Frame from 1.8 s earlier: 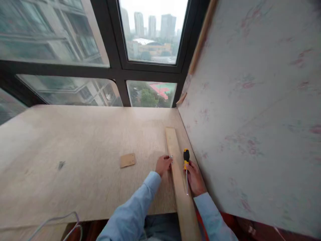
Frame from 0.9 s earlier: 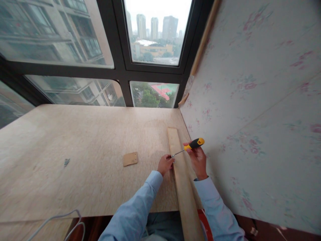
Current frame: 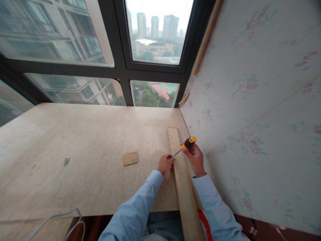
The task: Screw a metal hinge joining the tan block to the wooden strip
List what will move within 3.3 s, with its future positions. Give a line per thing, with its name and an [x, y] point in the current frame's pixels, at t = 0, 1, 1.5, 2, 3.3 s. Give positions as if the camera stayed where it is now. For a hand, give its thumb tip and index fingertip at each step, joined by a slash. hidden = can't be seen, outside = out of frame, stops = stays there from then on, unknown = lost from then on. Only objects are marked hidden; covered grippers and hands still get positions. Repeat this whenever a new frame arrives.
right hand: [183, 148]/[184, 144] [182, 148]/[187, 144] [183, 150]/[187, 140] [181, 150]/[185, 139] [186, 145]/[192, 140]

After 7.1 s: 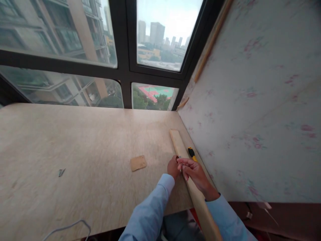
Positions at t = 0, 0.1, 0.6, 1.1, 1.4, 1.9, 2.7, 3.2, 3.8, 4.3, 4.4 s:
yellow and black screwdriver: [193, 155] [193, 155] [193, 155] [193, 155] [193, 155] [193, 155] [195, 158] [210, 153] [199, 149] stops
right hand: [181, 166]/[177, 161] [188, 164]/[185, 160] [190, 159]/[186, 158] [186, 160]/[182, 159] [184, 161]/[181, 159] [185, 161]/[182, 161] [193, 158]/[194, 158] [207, 156]/[206, 150] [199, 153]/[196, 148] [195, 153]/[195, 149] [194, 153]/[196, 149]

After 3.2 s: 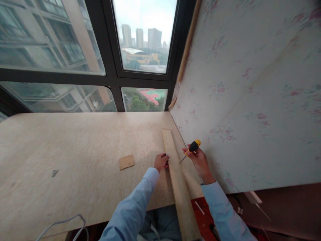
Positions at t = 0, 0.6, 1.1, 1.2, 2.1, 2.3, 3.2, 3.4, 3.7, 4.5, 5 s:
yellow and black screwdriver: [192, 149] [181, 145] [180, 146] [180, 146] [181, 149] [180, 147] [181, 150] [181, 148] [181, 148] [181, 150] [181, 151]
right hand: [187, 152]/[188, 146] [179, 149]/[178, 145] [176, 149]/[178, 146] [175, 150]/[179, 145] [174, 151]/[180, 145] [176, 150]/[179, 143] [174, 152]/[179, 148] [177, 151]/[179, 145] [177, 151]/[179, 145] [175, 152]/[181, 145] [175, 153]/[178, 149]

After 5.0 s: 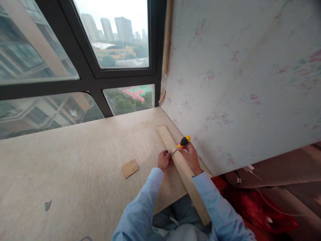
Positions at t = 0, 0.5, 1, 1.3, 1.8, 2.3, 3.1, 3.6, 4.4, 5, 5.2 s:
right hand: [178, 147]/[179, 142] [179, 147]/[180, 138] [177, 146]/[181, 136] [177, 146]/[183, 134] [177, 145]/[180, 133] [178, 147]/[179, 135] [177, 146]/[181, 136] [179, 147]/[181, 136] [176, 147]/[180, 134] [178, 147]/[180, 135] [180, 148]/[178, 137]

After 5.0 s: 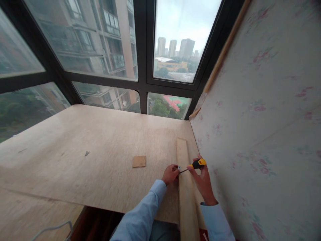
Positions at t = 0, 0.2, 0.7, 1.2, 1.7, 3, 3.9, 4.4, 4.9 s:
yellow and black screwdriver: [195, 165] [194, 166] [193, 165] [194, 163] [195, 165] [195, 174] stops
left hand: [180, 171]/[180, 168] [180, 171]/[180, 168] [181, 170]/[180, 168] [180, 170]/[181, 169] [179, 170]/[181, 168] [180, 170]/[181, 169] [176, 176]/[177, 173] [161, 186]/[161, 183] [86, 162]/[88, 158]
right hand: [189, 166]/[197, 156] [190, 168]/[194, 157] [188, 165]/[195, 156] [187, 163]/[193, 158] [188, 165]/[192, 163] [195, 177]/[198, 173] [180, 188]/[183, 175] [180, 187]/[184, 176] [179, 191]/[184, 179]

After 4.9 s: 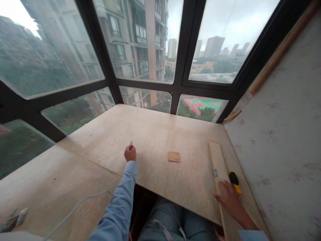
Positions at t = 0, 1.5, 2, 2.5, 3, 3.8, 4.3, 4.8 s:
small tan block: [174, 157] [174, 156] [180, 160] [199, 167] [208, 169] stops
left hand: [133, 148]/[133, 145] [177, 161]/[175, 149] [184, 167]/[181, 153] [201, 176]/[200, 161] [211, 177]/[209, 163] [212, 177]/[209, 163] [212, 178]/[208, 162] [211, 166]/[207, 164]
right hand: [215, 193]/[219, 183] [213, 178]/[210, 168] [213, 178]/[210, 169] [212, 176]/[209, 167] [212, 175]/[210, 165] [212, 181]/[209, 165] stops

